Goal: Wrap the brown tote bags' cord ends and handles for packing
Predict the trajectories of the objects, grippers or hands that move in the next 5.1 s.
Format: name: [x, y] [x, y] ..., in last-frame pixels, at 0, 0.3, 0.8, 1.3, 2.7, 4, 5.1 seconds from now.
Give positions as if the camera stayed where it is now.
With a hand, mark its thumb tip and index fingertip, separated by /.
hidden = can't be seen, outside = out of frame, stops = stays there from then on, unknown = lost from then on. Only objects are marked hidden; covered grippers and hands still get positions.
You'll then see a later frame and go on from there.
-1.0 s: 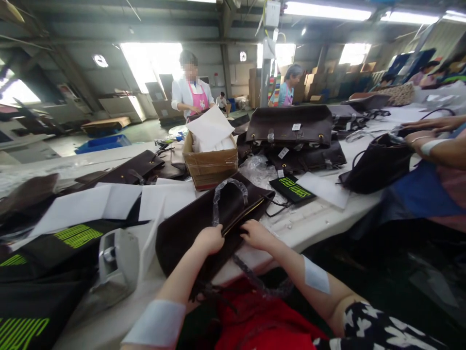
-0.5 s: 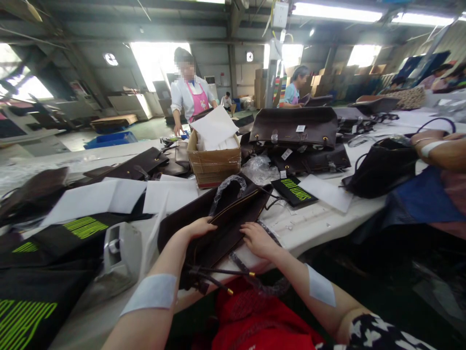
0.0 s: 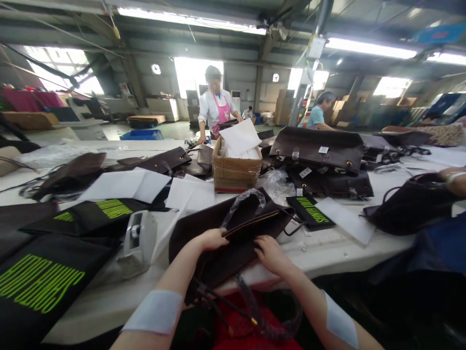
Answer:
dark brown tote bag with plastic-wrapped handles: [226, 236] [223, 235] [218, 236] [217, 235] [221, 237] [231, 234] [239, 228]
left hand: [228, 243]/[229, 240] [226, 242]/[229, 239] [227, 236]/[228, 234] [224, 234]/[225, 232] [223, 233]/[225, 231] [222, 238]/[223, 235] [202, 246]/[202, 234]
right hand: [256, 248]/[253, 241] [257, 233]/[258, 232] [252, 230]/[257, 226] unknown

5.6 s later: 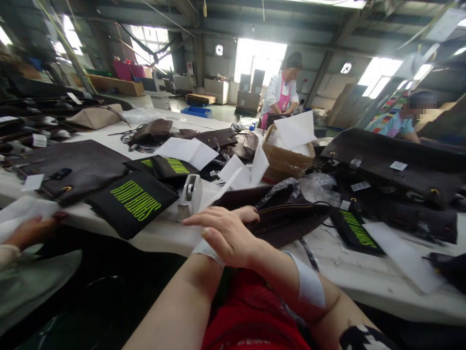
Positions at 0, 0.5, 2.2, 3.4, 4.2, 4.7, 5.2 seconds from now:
dark brown tote bag with plastic-wrapped handles: [264, 215] [252, 214] [258, 215] stops
right hand: [193, 237]/[181, 231] [265, 240]/[261, 232] unknown

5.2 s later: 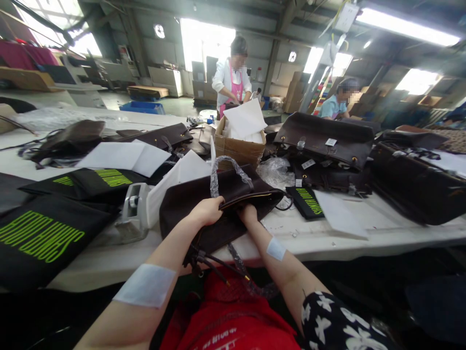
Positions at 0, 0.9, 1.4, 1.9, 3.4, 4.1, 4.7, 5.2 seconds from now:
dark brown tote bag with plastic-wrapped handles: [217, 210] [216, 209] [215, 210] [212, 212] hidden [222, 212] [220, 217] [206, 227]
black dust bag with green lettering: [42, 235] [42, 235] [42, 235] [42, 235] [42, 235] outside outside [166, 200]
right hand: [237, 209]/[237, 207] [224, 221]/[225, 218] [228, 219]/[229, 218] [252, 210]/[252, 209] [124, 249]/[130, 248] [48, 213]/[57, 225] [63, 166]/[55, 169] unknown

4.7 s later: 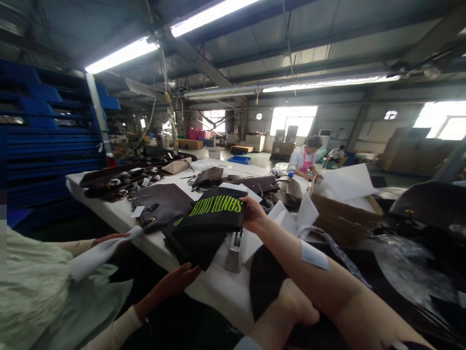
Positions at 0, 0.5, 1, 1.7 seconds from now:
dark brown tote bag with plastic-wrapped handles: [328, 290] [308, 295] [310, 290] [306, 290]
black dust bag with green lettering: [211, 224] [291, 246] [394, 274] [362, 296]
left hand: [190, 281]/[201, 262] [316, 306]/[320, 297] [313, 305]/[316, 290] [315, 303]/[314, 291]

